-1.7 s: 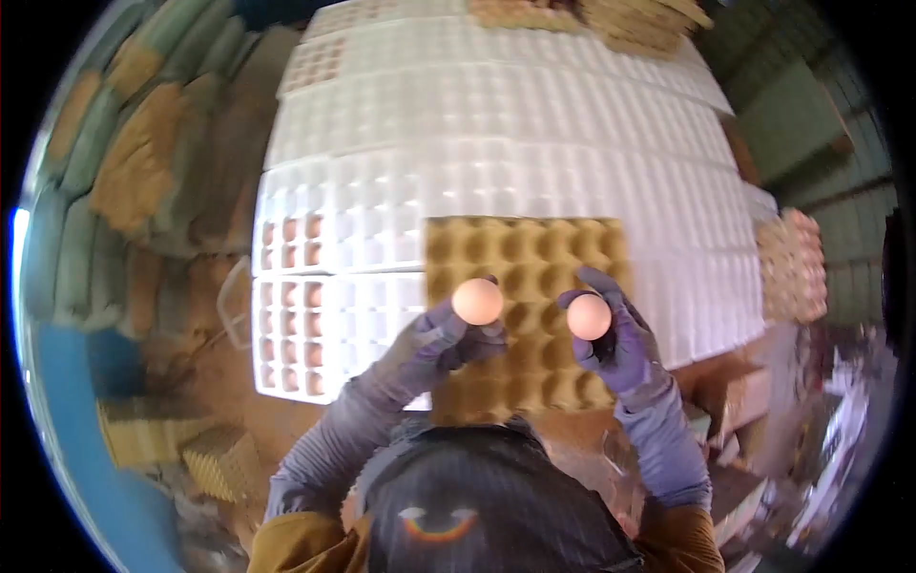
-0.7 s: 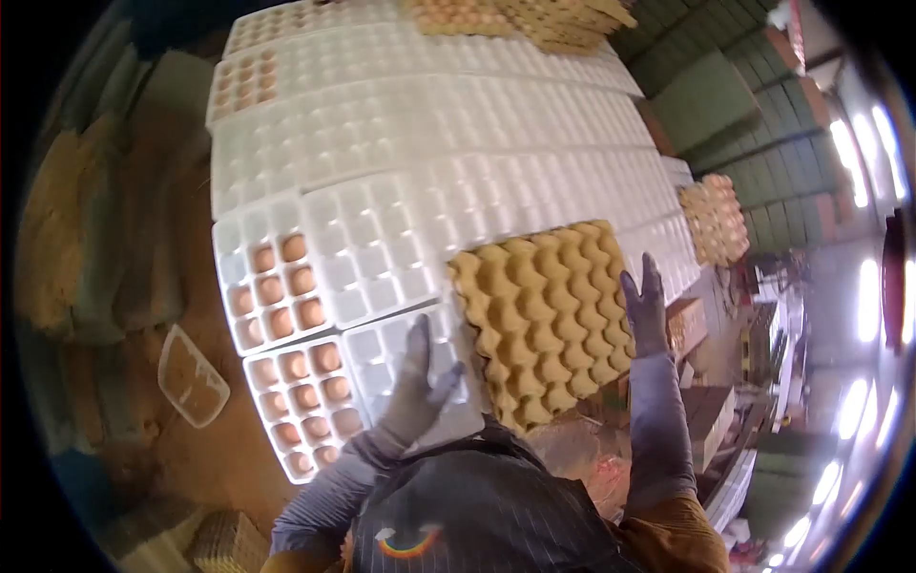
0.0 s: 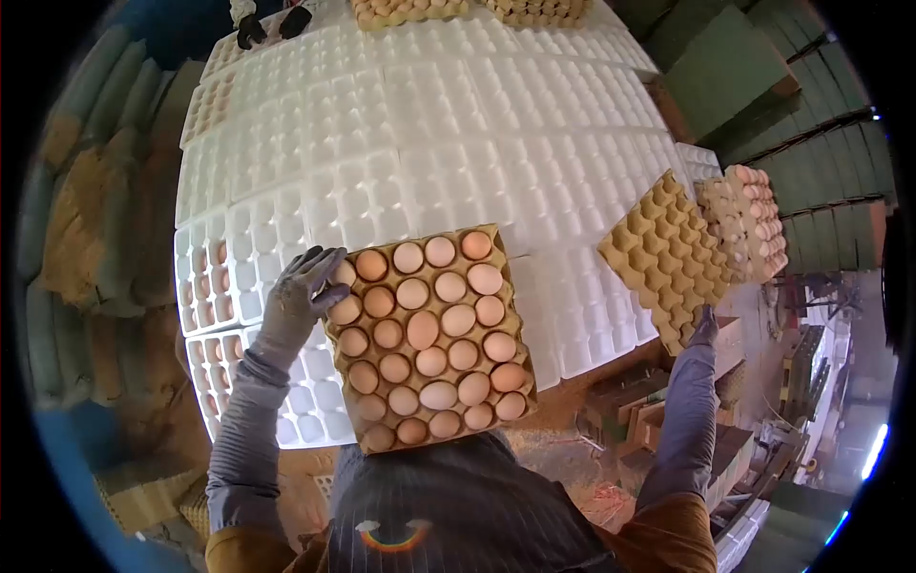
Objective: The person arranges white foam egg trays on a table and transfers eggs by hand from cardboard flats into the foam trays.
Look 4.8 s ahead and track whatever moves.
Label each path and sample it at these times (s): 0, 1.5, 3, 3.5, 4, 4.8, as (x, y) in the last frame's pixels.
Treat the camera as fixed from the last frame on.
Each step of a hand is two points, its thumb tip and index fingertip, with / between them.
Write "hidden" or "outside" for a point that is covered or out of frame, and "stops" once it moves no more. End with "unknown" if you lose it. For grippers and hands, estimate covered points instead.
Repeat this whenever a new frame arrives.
handful of brown eggs: hidden (314, 286) (181, 238) hidden hidden hidden
handful of brown eggs: (461, 248) (414, 239) (199, 212) hidden hidden hidden
left hand: (342, 289)/(339, 249) (341, 329)/(332, 289) (178, 207)/(173, 188) (189, 276)/(187, 252) (281, 339)/(277, 297) (381, 311)/(386, 278)
right hand: (704, 307)/(703, 305) (421, 267)/(411, 232) (199, 205)/(194, 187) (442, 523)/(440, 519) (453, 560)/(453, 556) (490, 287)/(481, 254)

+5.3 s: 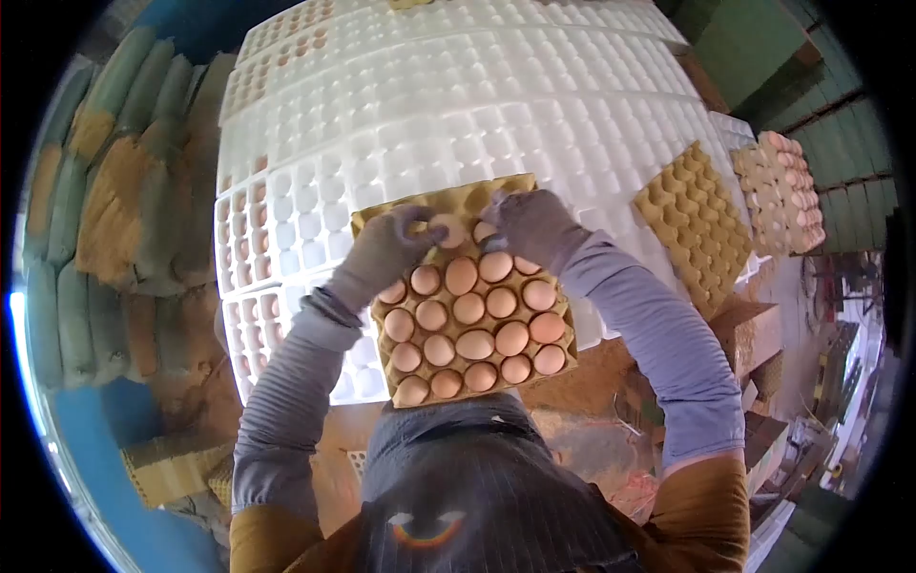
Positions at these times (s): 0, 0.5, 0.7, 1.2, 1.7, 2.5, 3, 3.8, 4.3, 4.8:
handful of brown eggs: (435, 231) (359, 274) (358, 282) (203, 182) (211, 163) (203, 158) hidden hidden hidden hidden
handful of brown eggs: (488, 232) (422, 271) (412, 274) (218, 166) (223, 151) (236, 139) hidden hidden hidden hidden
handful of brown eggs: hidden hidden hidden hidden hidden hidden (405, 323) (348, 353) (397, 374) (274, 160)
handful of brown eggs: hidden hidden hidden hidden hidden (385, 251) (455, 248) (430, 309) (471, 320) (335, 139)
left hand: (426, 233)/(424, 210) (374, 291)/(371, 264) (379, 285)/(377, 259) (223, 191)/(216, 175) (225, 164)/(219, 147) (272, 180)/(267, 156) (399, 343)/(402, 307) (339, 339)/(347, 322) (409, 406)/(401, 368) (278, 176)/(263, 156)
right hand: (493, 240)/(495, 214) (437, 284)/(430, 263) (440, 280)/(432, 261) (248, 172)/(244, 156) (241, 143)/(237, 133) (392, 209)/(395, 177) (446, 258)/(441, 231) (446, 350)/(440, 326) (475, 313)/(454, 305) (323, 155)/(330, 134)

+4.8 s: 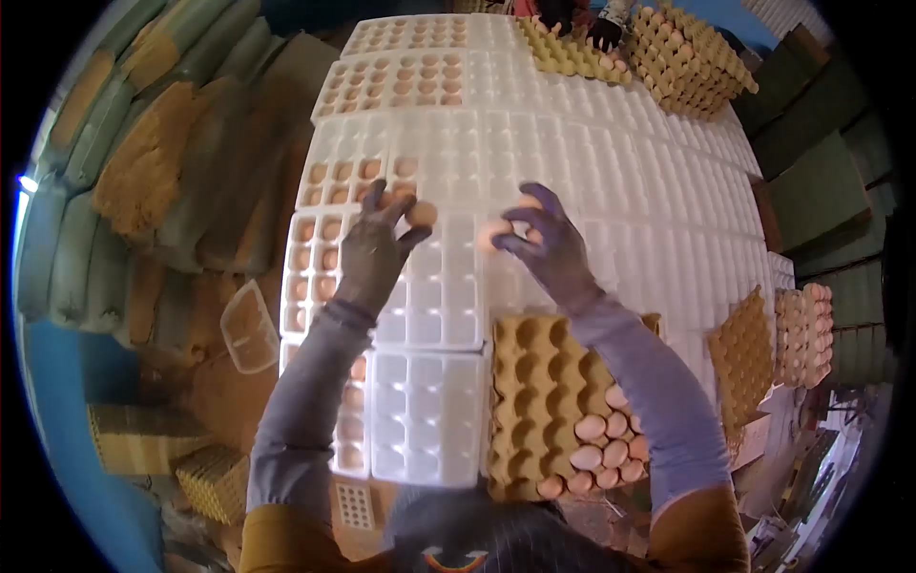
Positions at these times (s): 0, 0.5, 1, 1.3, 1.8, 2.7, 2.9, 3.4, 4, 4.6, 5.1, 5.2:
handful of brown eggs: (409, 209) (432, 160) (418, 177) (418, 177) hidden hidden hidden hidden hidden hidden hidden hidden
handful of brown eggs: (511, 226) (469, 168) (464, 178) (464, 178) hidden hidden hidden hidden hidden hidden hidden hidden
handful of brown eggs: hidden hidden hidden (594, 423) (603, 428) (572, 440) (520, 442) (380, 254) (398, 272) (398, 272) hidden hidden
handful of brown eggs: hidden hidden hidden (638, 388) (701, 378) (655, 406) (660, 397) (460, 250) (448, 253) (448, 253) hidden hidden
handful of brown eggs: hidden hidden hidden hidden hidden hidden hidden hidden hidden (614, 456) (639, 443) (666, 443)
left hand: (425, 238)/(411, 205) (426, 166)/(421, 147) (404, 214)/(403, 189) (474, 287)/(481, 259) (599, 438)/(609, 409) (587, 474)/(581, 443) (544, 458)/(530, 431) (393, 272)/(380, 252) (433, 277)/(423, 244) (538, 493)/(553, 467) (579, 496)/(583, 471) (585, 494)/(590, 468)
right hand: (499, 243)/(509, 219) (454, 157)/(450, 150) (467, 203)/(466, 171) (636, 325)/(635, 295) (681, 379)/(673, 361) (652, 426)/(652, 404) (657, 409)/(653, 384) (453, 260)/(461, 242) (432, 223)/(420, 200) (608, 466)/(608, 440) (637, 457)/(646, 432) (661, 461)/(661, 435)

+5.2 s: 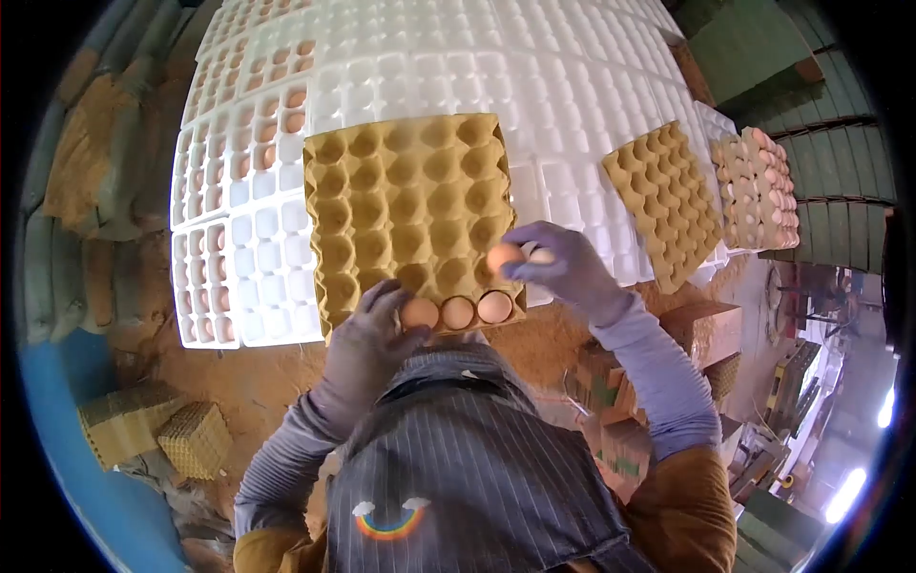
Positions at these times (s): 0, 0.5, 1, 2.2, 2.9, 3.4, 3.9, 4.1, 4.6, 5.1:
cardboard egg flat: (414, 223) (414, 223) (414, 223) (414, 233) (660, 209) (670, 199) stops
cardboard egg flat: hidden hidden hidden hidden (472, 197) (415, 219) (408, 228) stops
handful of brown eggs: (412, 314) (447, 296) (209, 192) hidden hidden hidden hidden hidden hidden hidden
handful of brown eggs: (515, 258) (512, 286) (269, 131) hidden hidden hidden hidden hidden hidden hidden
handful of brown eggs: hidden hidden hidden hidden hidden (327, 167) (323, 170) (289, 158) (364, 151) (352, 151)
handful of brown eggs: hidden hidden hidden hidden (485, 155) (485, 155) (503, 137) (464, 138) (427, 152) (491, 162)
left hand: (416, 333)/(412, 293) (443, 319)/(441, 287) (225, 208)/(212, 187) (332, 275)/(310, 228) (516, 271)/(500, 209) (322, 184)/(319, 158) (324, 179)/(327, 147) (303, 151)/(307, 136) (362, 146)/(366, 129) (350, 173)/(332, 147)
right hand: (514, 284)/(509, 248) (507, 314)/(505, 281) (277, 150)/(272, 131) (498, 235)/(519, 220) (721, 193)/(721, 170) (501, 161)/(493, 132) (489, 117)/(478, 109) (453, 140)/(454, 120) (432, 169)/(425, 144) (488, 150)/(464, 146)

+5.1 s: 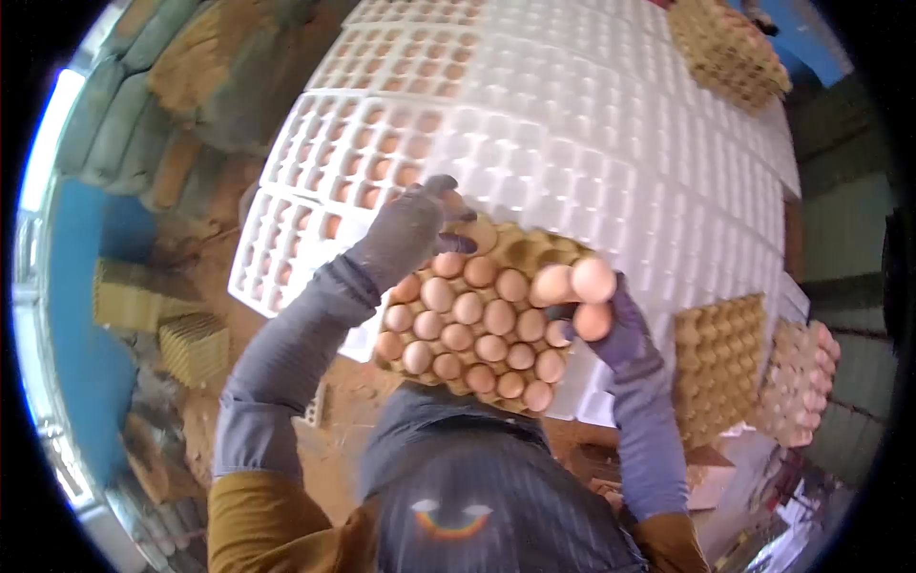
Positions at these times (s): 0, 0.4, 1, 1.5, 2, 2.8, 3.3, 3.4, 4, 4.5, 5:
handful of brown eggs: (464, 222) (299, 258) (309, 267) (309, 267) hidden hidden hidden hidden hidden hidden hidden
handful of brown eggs: (581, 292) (386, 270) (340, 259) (352, 262) hidden hidden hidden hidden hidden hidden hidden
handful of brown eggs: hidden hidden hidden (394, 251) (411, 252) (386, 309) (265, 315) (275, 311) (293, 311) hidden hidden
handful of brown eggs: hidden hidden hidden (418, 257) (448, 250) (434, 315) (351, 318) (357, 306) (439, 206) (464, 174) hidden
left hand: (453, 245)/(446, 210) (305, 278)/(298, 254) (312, 288)/(305, 254) (308, 300)/(299, 270) (410, 264)/(422, 233) (391, 315)/(402, 292) (285, 335)/(275, 310) (293, 333)/(286, 310) (328, 250)/(332, 221) (409, 173)/(408, 148) (389, 308)/(383, 288)
right hand: (584, 289)/(565, 269) (372, 304)/(371, 274) (326, 240)/(320, 215) (430, 302)/(436, 277) (448, 256)/(456, 225) (441, 330)/(441, 307) (356, 337)/(349, 316) (363, 319)/(359, 303) (427, 213)/(430, 182) (536, 212)/(553, 186) (564, 347)/(568, 333)

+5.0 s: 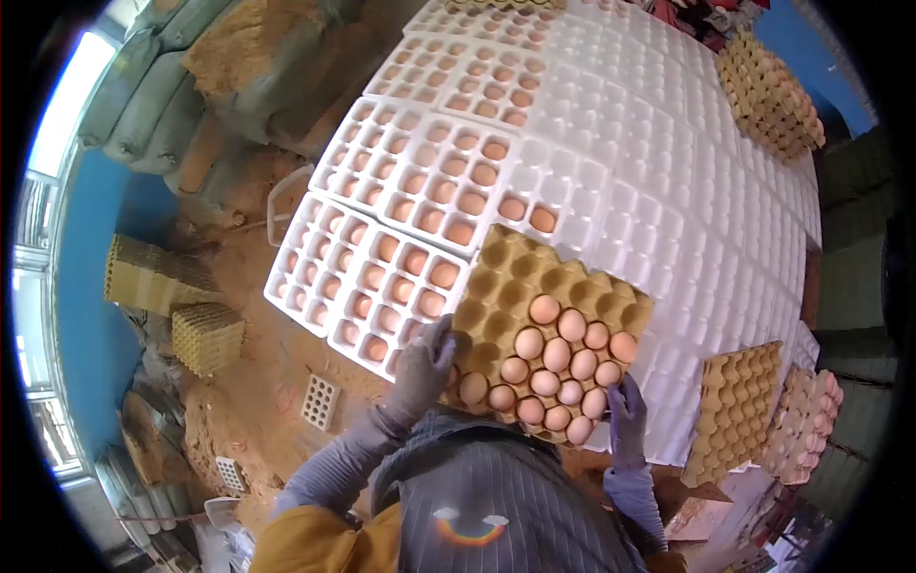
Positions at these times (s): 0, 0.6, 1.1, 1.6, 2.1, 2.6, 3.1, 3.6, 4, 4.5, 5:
cardboard egg flat: (541, 337) (355, 252) stops
handful of brown eggs: hidden (344, 216) (345, 216) (366, 220) (327, 228) (403, 213) (526, 242) (509, 254) stops
handful of brown eggs: hidden (421, 234) (424, 220) (412, 231) (434, 260) (545, 300) (567, 249) (565, 261) stops
handful of brown eggs: hidden hidden hidden hidden hidden hidden hidden (356, 239) (346, 249) (300, 250) (309, 265)
handful of brown eggs: hidden hidden hidden hidden hidden hidden hidden (382, 247) (361, 250) (388, 286) (361, 268)
left hand: (454, 340)/(447, 317) (270, 245)/(277, 237) (339, 224)/(350, 195) (361, 226)/(365, 199) (317, 244)/(326, 214) (397, 232)/(405, 202) (539, 247)/(543, 219) (457, 283)/(470, 252) (356, 260)/(365, 228) (313, 276)/(316, 245) (307, 264)/(318, 254)
right hand: (611, 386)/(614, 373) (418, 283)/(430, 269) (400, 227)/(410, 200) (397, 235)/(413, 221) (407, 282)/(418, 254) (524, 298)/(548, 278) (575, 241)/(574, 218) (526, 295)/(528, 265) (374, 258)/(369, 225) (388, 301)/(411, 271) (371, 291)/(379, 265)

